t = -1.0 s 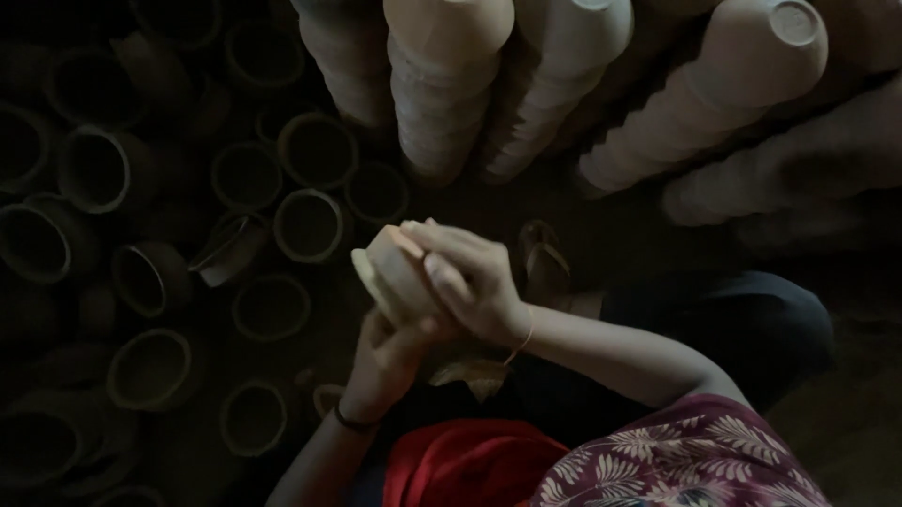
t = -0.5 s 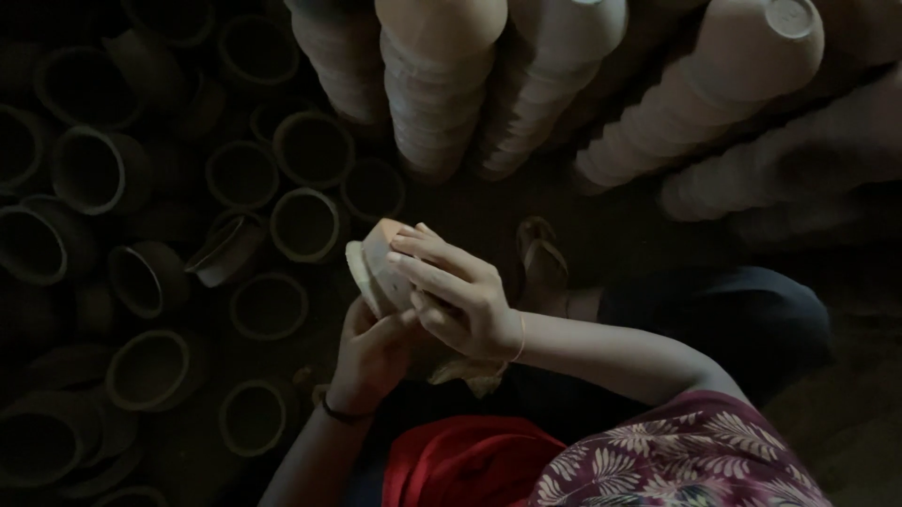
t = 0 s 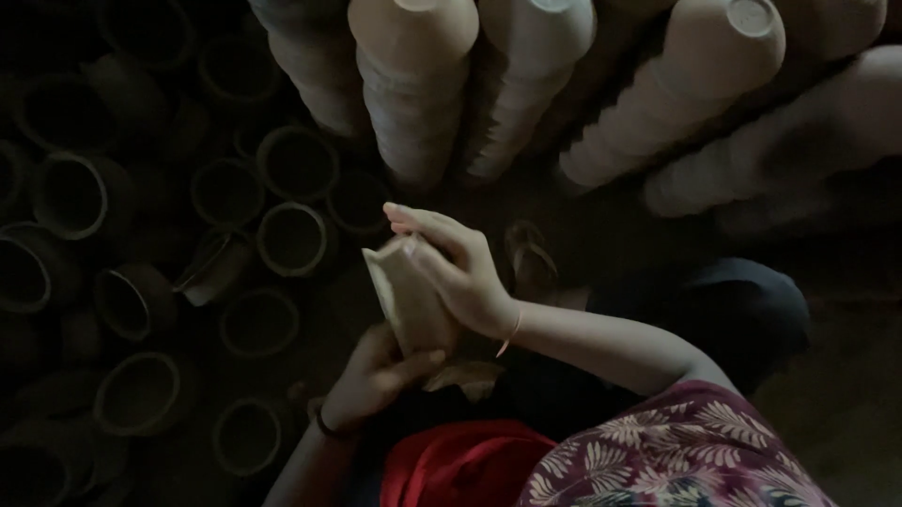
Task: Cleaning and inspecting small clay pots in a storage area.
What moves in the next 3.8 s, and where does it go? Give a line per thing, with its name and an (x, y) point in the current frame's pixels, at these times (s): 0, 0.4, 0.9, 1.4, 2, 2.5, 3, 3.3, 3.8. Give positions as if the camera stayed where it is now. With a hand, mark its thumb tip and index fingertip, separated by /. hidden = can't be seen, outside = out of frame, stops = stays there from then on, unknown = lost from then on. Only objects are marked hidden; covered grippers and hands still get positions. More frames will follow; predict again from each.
small tan clay pot: (411, 296) (408, 301) (424, 306) (426, 299) (428, 306) (392, 284) (413, 295) (414, 291) (382, 279)
left hand: (438, 356)/(448, 334) (413, 347)/(425, 309) (443, 381)/(463, 349) (433, 324)/(444, 315) (470, 362)/(446, 301) (382, 292)/(388, 272) (402, 319)/(409, 316) (414, 314)/(420, 306) (369, 302)/(366, 268)
right hand: (413, 240)/(394, 207) (409, 261)/(391, 238) (414, 234)/(394, 239) (428, 211)/(425, 210) (425, 213)/(417, 228) (417, 236)/(402, 218) (418, 248)/(400, 250) (427, 229)/(404, 216) (383, 319)/(369, 277)

